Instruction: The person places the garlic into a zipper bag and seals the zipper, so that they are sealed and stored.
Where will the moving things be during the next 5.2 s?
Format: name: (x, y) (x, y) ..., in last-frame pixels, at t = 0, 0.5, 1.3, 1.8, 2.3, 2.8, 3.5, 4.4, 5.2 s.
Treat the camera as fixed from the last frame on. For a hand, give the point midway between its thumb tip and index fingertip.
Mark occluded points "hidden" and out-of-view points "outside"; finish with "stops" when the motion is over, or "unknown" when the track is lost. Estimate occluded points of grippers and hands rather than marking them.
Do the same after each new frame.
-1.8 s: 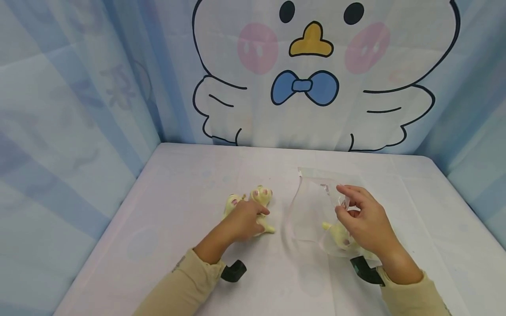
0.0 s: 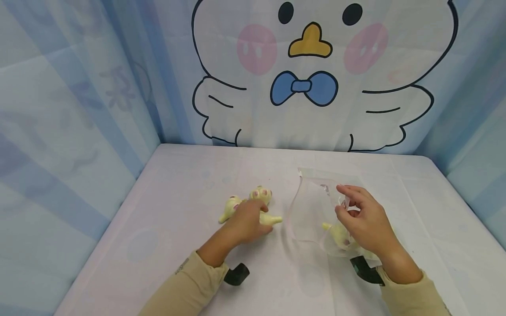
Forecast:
garlic bulb: (263, 219) (266, 212) (275, 213) (281, 207) (279, 198) (287, 198) (304, 208) (318, 227) (323, 230)
left hand: (271, 219) (277, 211) (279, 210) (276, 205) (270, 198) (275, 201) (290, 211) (308, 225) (309, 220)

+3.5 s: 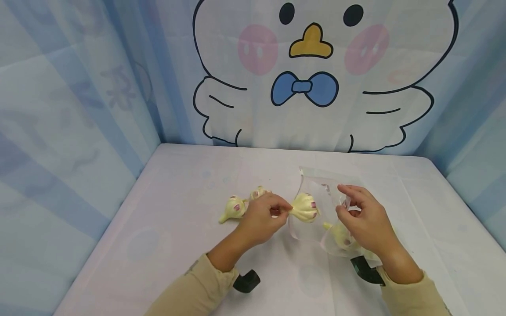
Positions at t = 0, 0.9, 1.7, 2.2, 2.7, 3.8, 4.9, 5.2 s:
garlic bulb: (304, 208) (318, 227) (324, 230) (324, 230) (332, 233) stops
left hand: (290, 212) (308, 225) (309, 220) (306, 225) (313, 224) (309, 222) (261, 202) (246, 201)

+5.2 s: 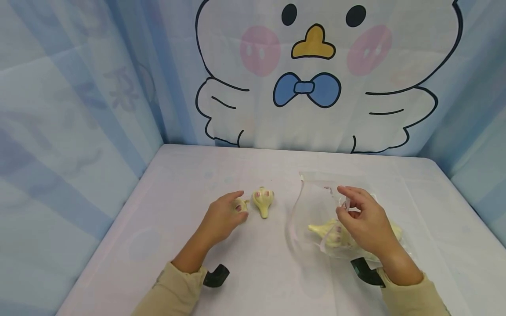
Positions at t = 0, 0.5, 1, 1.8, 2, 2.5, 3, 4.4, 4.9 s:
garlic bulb: (240, 206) (236, 205) (235, 205) (256, 197) (265, 201) (291, 209) (308, 209) (323, 210) (326, 208)
left hand: (248, 202) (240, 204) (236, 203) (252, 199) (258, 201) (278, 206) (295, 208) (311, 207) (315, 209)

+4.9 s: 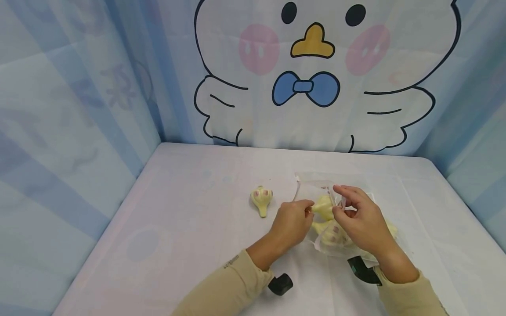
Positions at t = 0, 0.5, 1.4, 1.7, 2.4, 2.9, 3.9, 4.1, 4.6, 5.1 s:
garlic bulb: (262, 197) (262, 197) (262, 197) (262, 197) (262, 197) (264, 196) (267, 197) (269, 197) (273, 192) (279, 190)
left hand: (314, 208) (321, 211) (322, 210) (315, 210) (277, 203) (265, 194) (266, 197) (266, 196) (267, 193) (270, 191)

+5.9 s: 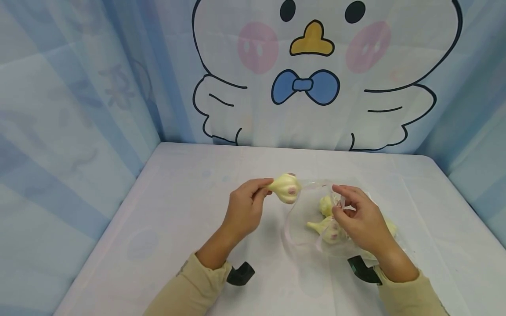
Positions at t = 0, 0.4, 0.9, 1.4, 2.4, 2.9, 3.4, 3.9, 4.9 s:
garlic bulb: (287, 188) (300, 198) (311, 214) (311, 210) (318, 210) (318, 221) (319, 218) (322, 215) (326, 209)
left hand: (272, 185) (283, 197) (294, 212) (299, 210) (310, 211) (310, 213) (305, 218) (310, 219) (317, 214)

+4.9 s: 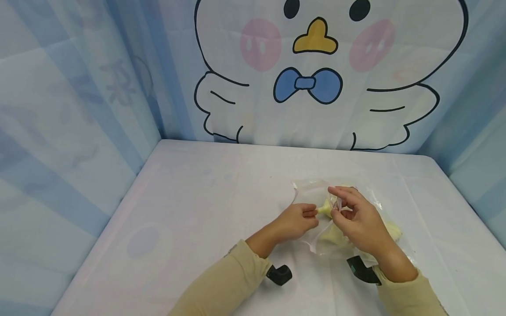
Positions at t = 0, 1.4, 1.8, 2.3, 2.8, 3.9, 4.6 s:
clear plastic zipper bag: (335, 220) (335, 220) (335, 220) (336, 220) (330, 211) (321, 194) (325, 198)
garlic bulb: (337, 236) (337, 236) (337, 236) (341, 238) (333, 223) (338, 205) (343, 207)
garlic bulb: hidden hidden hidden (343, 191) (332, 182) (315, 171) (312, 173)
garlic bulb: (328, 209) (329, 208) (329, 208) (328, 209) (326, 203) (319, 188) (318, 191)
left hand: (318, 213) (293, 197) (299, 184) (298, 184) (289, 177) (275, 185) (280, 196)
right hand: (330, 198) (328, 199) (325, 201) (328, 202) (332, 202) (348, 201) (352, 200)

